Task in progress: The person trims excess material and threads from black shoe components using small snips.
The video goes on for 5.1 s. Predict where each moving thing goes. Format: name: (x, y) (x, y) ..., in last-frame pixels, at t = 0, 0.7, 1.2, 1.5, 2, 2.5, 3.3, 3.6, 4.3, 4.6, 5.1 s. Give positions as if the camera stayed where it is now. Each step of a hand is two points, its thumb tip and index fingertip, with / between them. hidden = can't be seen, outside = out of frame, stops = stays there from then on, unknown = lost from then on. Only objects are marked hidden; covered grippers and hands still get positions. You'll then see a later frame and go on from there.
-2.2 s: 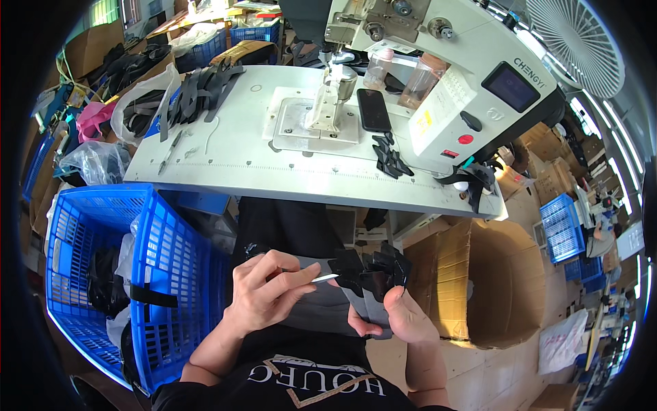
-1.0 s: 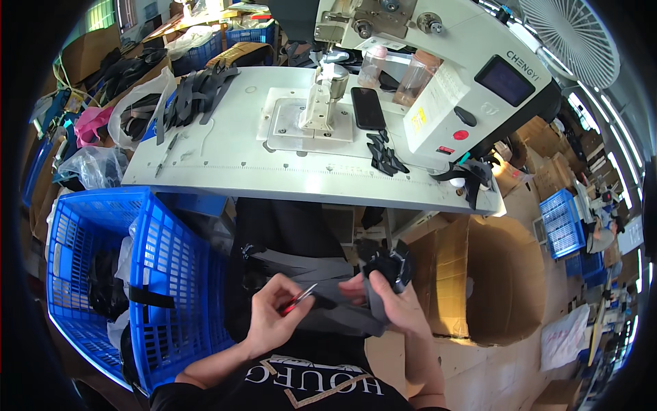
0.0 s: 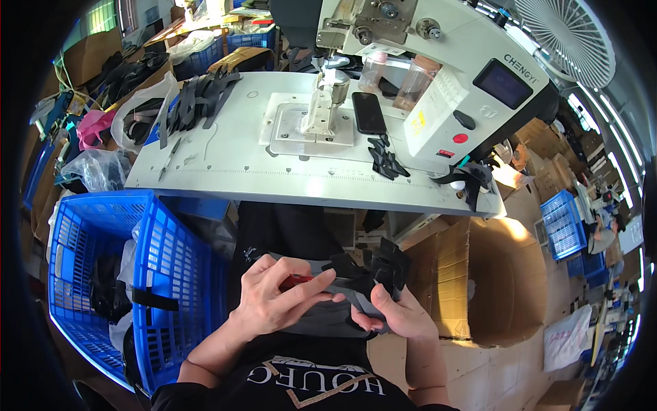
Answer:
red-handled thread snips: (300, 281) (306, 284) (305, 286) (308, 288) (311, 290) (305, 281) (316, 290) (271, 316) (295, 298) stops
bunch of grey straps with black tips: (373, 279) (370, 283) (369, 283) (371, 285) (370, 286) (373, 284) (371, 287) (380, 280) (386, 292) stops
left hand: (329, 302)/(333, 276) (329, 302)/(337, 278) (329, 303)/(334, 280) (319, 300)/(323, 279) (326, 304)/(334, 282) (311, 294)/(311, 265) (341, 299)/(322, 280) (287, 313)/(275, 312) (305, 307)/(300, 282) (308, 303)/(305, 277) (304, 305)/(300, 279)
right hand: (377, 283)/(340, 297) (373, 287)/(336, 300) (376, 290)/(340, 301) (375, 293)/(339, 301) (376, 294)/(338, 303) (383, 296)/(338, 290) (343, 304)/(341, 300) (364, 291)/(355, 291) (372, 299)/(352, 281) (373, 306)/(350, 288) (367, 309)/(347, 287)

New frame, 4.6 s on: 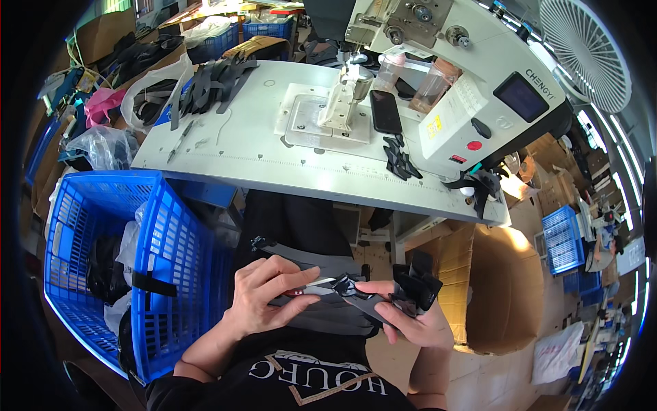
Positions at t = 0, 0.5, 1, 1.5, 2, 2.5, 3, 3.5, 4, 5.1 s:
red-handled thread snips: (309, 289) (305, 290) (316, 290) (324, 285) (343, 286) (309, 268) (325, 287) (299, 310) (266, 291) (302, 293)
bunch of grey straps with black tips: (400, 293) (398, 295) (391, 292) (382, 292) (380, 292) (380, 287) (387, 288) (407, 276) (423, 273) (368, 275)
left hand: (317, 298)/(317, 272) (313, 300)/(312, 273) (322, 302)/(322, 275) (341, 307)/(352, 284) (336, 300)/(342, 275) (333, 286)/(324, 261) (332, 288)/(344, 268) (313, 311)/(301, 310) (278, 301)/(271, 276) (323, 301)/(319, 283)
right hand: (382, 304)/(361, 285) (377, 307)/(359, 284) (373, 309)/(354, 283) (398, 292)/(356, 318) (391, 299)/(346, 293) (356, 303)/(347, 279) (358, 297)/(354, 275) (387, 280)/(380, 271) (403, 283)/(399, 253) (350, 298)/(341, 286)

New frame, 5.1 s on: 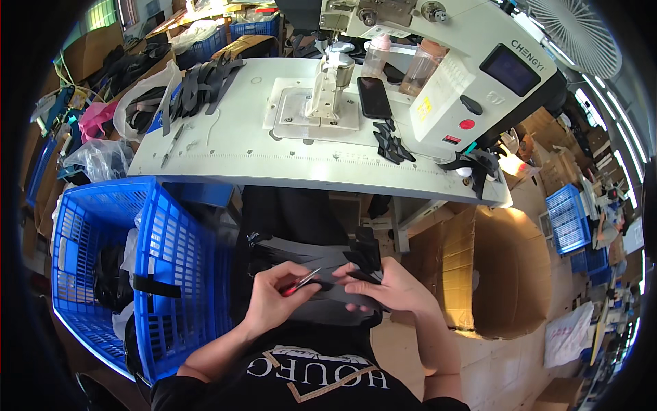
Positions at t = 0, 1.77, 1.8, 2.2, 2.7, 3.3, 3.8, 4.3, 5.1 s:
red-handled thread snips: (299, 284) (274, 284) (279, 284) (291, 276) (266, 282) (277, 281) (279, 282) (282, 281) (264, 273)
bunch of grey straps with black tips: (364, 263) (358, 253) (357, 253) (346, 259) (339, 264) (334, 264) (335, 264) (335, 264) (339, 254)
left hand: (320, 291)/(316, 273) (284, 290)/(274, 273) (293, 288)/(283, 267) (305, 279)/(304, 261) (280, 282)/(273, 279) (288, 285)/(284, 264) (292, 284)/(289, 264) (293, 284)/(290, 265) (282, 279)/(269, 259)
right hand: (347, 287)/(338, 275) (347, 259)/(338, 258) (346, 260)/(338, 259) (338, 267)/(333, 268) (333, 261)/(319, 265) (326, 273)/(316, 270) (326, 273)/(317, 276) (327, 275)/(315, 272) (334, 256)/(319, 264)

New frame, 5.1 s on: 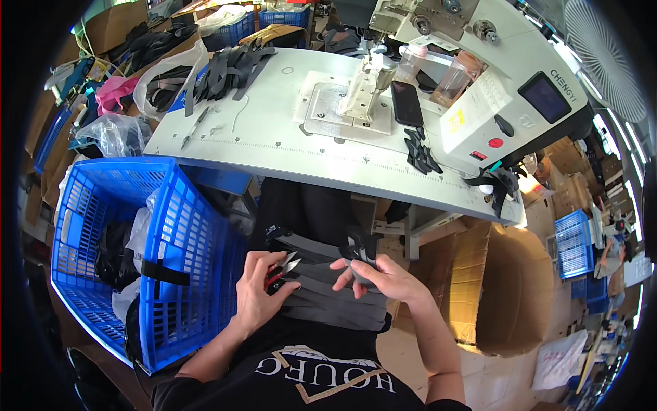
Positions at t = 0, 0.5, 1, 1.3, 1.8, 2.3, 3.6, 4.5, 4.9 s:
red-handled thread snips: (280, 271) (312, 274) (310, 266) (315, 273) (289, 276) (291, 270) (298, 274) (311, 271) (302, 273)
bunch of grey straps with black tips: (359, 259) (359, 266) (356, 273) (358, 276) (348, 256) (352, 265) (340, 271) (348, 269) (349, 269)
left hand: (298, 278)/(288, 257) (320, 275)/(324, 257) (320, 272)/(316, 252) (319, 276)/(320, 261) (301, 275)/(294, 272) (308, 271)/(306, 254) (317, 279)/(309, 264) (325, 277)/(330, 256) (316, 275)/(318, 256)
right hand: (355, 261)/(338, 266) (353, 271)/(335, 279) (348, 274)/(331, 282) (352, 276)/(332, 279) (346, 265)/(329, 263) (353, 262)/(331, 259) (333, 275)/(321, 275) (343, 279)/(326, 286) (346, 277)/(337, 301)

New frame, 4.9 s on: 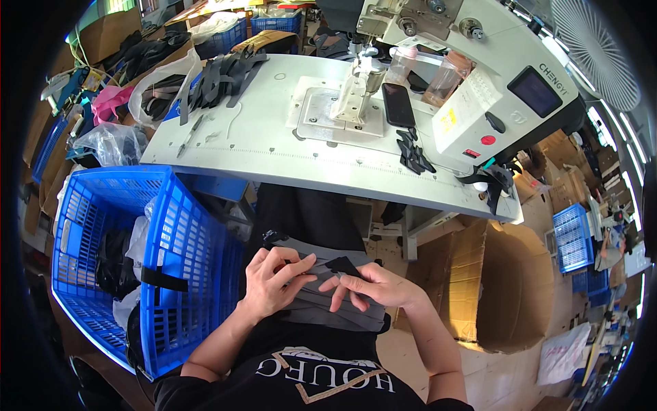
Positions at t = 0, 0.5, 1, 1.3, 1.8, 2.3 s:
red-handled thread snips: (300, 275) (304, 266) (302, 278) (273, 274) (319, 267) (264, 267)
bunch of grey straps with black tips: (346, 270) (346, 271) (337, 272) (349, 261) (341, 267) (311, 259)
left hand: (313, 277)/(315, 258) (317, 277)/(310, 252) (309, 281)/(307, 272) (284, 279)/(274, 273) (321, 273)/(321, 259) (278, 269)/(275, 263)
right hand: (342, 277)/(335, 302) (341, 280)/(326, 288) (337, 271)/(325, 277) (352, 253)/(339, 268) (346, 262)/(332, 281) (306, 272)/(313, 255)

